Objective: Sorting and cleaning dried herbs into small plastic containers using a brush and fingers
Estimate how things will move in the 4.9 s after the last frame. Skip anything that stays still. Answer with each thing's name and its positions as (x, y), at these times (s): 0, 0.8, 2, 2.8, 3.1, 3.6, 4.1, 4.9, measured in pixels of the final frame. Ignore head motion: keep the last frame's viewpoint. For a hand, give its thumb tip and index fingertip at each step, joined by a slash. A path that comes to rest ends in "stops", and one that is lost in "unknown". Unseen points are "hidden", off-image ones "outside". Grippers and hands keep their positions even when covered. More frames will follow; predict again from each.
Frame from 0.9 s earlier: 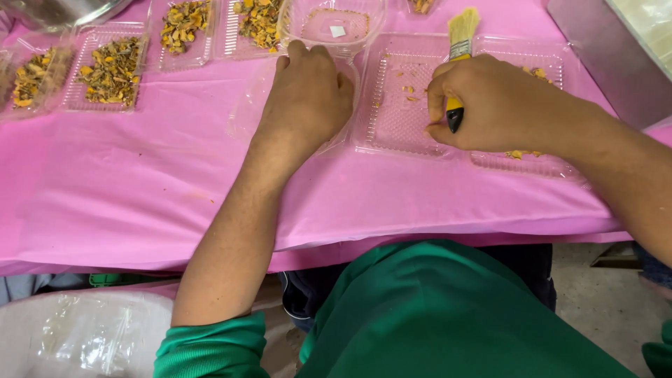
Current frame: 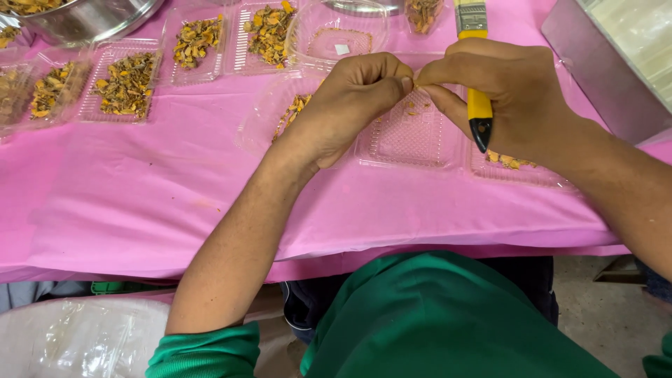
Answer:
yellow-handled paintbrush: (476, 58) (503, 40) (492, 49) (455, 63) (445, 60) (458, 51) (521, 34) (517, 66)
small orange dried herb piece: (414, 80) (404, 69) hidden hidden hidden hidden hidden hidden
thin dried herb sliver: (413, 112) (413, 112) (413, 112) (413, 112) (410, 102) (406, 85) (400, 74) (389, 54)
left hand: (408, 84)/(410, 94) (398, 90)/(383, 87) (383, 80)/(373, 80) (379, 109)/(377, 103) (376, 117)/(380, 106) (395, 93)/(395, 97) (393, 67)/(382, 90) (395, 56)/(376, 78)
right hand: (426, 80)/(425, 89) (491, 54)/(458, 23) (476, 45)/(447, 61) (439, 110)/(430, 102) (458, 107)/(424, 108) (416, 84)/(411, 78) (597, 39)/(506, 60) (533, 34)/(477, 69)

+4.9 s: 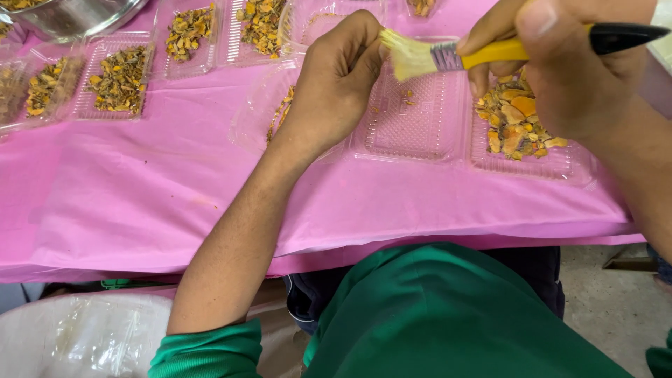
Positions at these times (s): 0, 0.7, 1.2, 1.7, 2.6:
yellow-handled paintbrush: (520, 49) (509, 49) (442, 45) (431, 57) (451, 44)
small orange dried herb flake: (407, 93) (407, 93) (407, 93) (402, 97) (389, 69)
left hand: (389, 42)/(369, 67) (374, 29)/(355, 64) (323, 77)/(316, 96) (370, 76)/(363, 90) (387, 69)/(384, 86)
right hand: (536, 13)/(477, 53) (525, 25)/(459, 43) (416, 98)/(413, 92) (421, 106)/(422, 111) (428, 69)/(410, 67)

